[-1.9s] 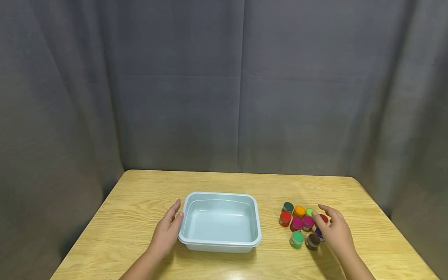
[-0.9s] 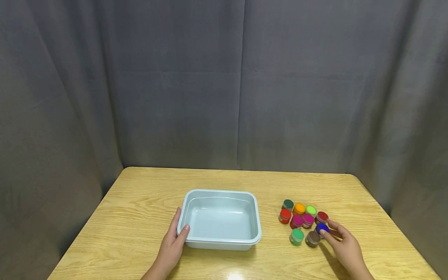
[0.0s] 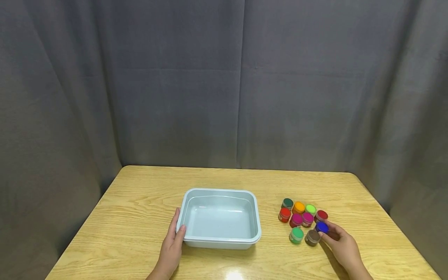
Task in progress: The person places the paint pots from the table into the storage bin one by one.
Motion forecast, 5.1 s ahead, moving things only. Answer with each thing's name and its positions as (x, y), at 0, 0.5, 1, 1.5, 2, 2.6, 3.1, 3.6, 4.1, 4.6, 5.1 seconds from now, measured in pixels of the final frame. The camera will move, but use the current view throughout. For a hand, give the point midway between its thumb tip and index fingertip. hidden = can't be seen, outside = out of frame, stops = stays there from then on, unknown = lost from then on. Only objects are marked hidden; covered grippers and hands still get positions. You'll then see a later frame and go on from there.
blue paint pot: (322, 228) (326, 222) (305, 207) (268, 195) (238, 191) (212, 196) (205, 200) (202, 207) (201, 212) stops
right hand: (316, 221) (321, 214) (300, 201) (265, 191) (236, 188) (211, 193) (204, 197) (202, 203) (200, 208) (204, 202) (227, 193)

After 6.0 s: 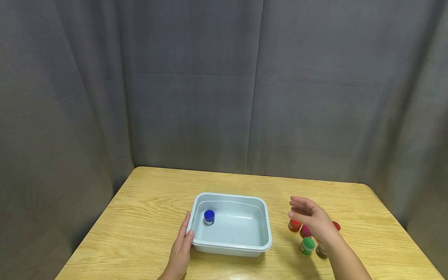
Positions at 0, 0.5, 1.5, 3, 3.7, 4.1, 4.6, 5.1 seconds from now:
brown paint pot: (321, 252) (321, 252) (323, 249) (327, 241) (311, 222) (290, 211) (270, 206) (247, 201)
right hand: (286, 201) (308, 213) (319, 235) (319, 231) (302, 213) (285, 205) (266, 199) (245, 196)

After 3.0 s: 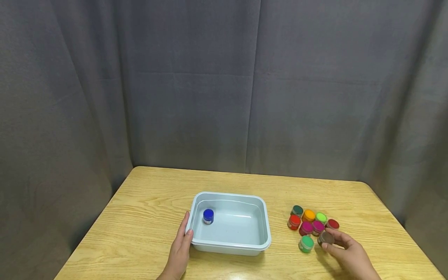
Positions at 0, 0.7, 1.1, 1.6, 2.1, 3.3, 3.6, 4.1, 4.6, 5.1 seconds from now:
brown paint pot: (326, 239) (310, 220) (289, 210) (269, 204) (246, 200) (222, 206) (220, 211) (219, 214) stops
right hand: (318, 229) (301, 212) (284, 203) (265, 198) (244, 195) (220, 203) (218, 207) stops

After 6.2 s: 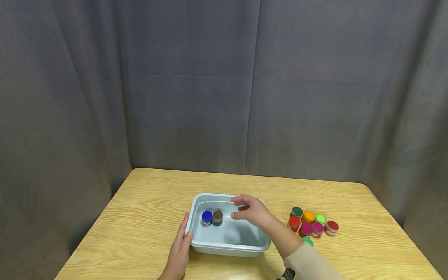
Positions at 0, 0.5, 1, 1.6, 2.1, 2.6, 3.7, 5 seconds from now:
mint green paint pot: (307, 243) (307, 243) (307, 243) (307, 243) (307, 243) (307, 243) (306, 244) (285, 219)
right hand: (231, 205) (250, 203) (269, 204) (294, 215) (300, 226) (300, 234) (299, 235) (280, 211)

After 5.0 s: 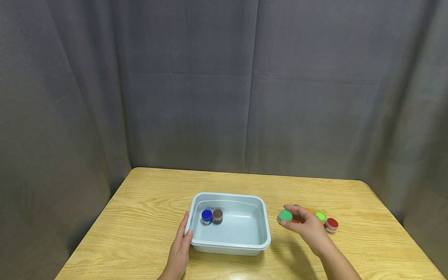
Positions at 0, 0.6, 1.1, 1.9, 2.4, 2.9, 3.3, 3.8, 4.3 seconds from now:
mint green paint pot: (285, 217) (260, 204) (242, 202) (231, 207) (230, 213) (227, 215) stops
right hand: (280, 209) (257, 198) (240, 197) (228, 204) (228, 209) (226, 212) (225, 211) (229, 204) (244, 197)

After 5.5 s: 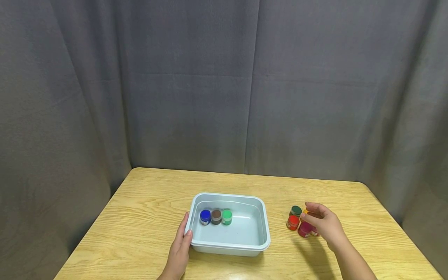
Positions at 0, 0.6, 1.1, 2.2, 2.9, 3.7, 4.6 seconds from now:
magenta paint pot: (316, 228) (316, 228) (316, 228) (316, 227) (320, 230) (303, 211) (261, 202)
right hand: (299, 205) (310, 213) (312, 217) (311, 220) (315, 219) (296, 204) (257, 195)

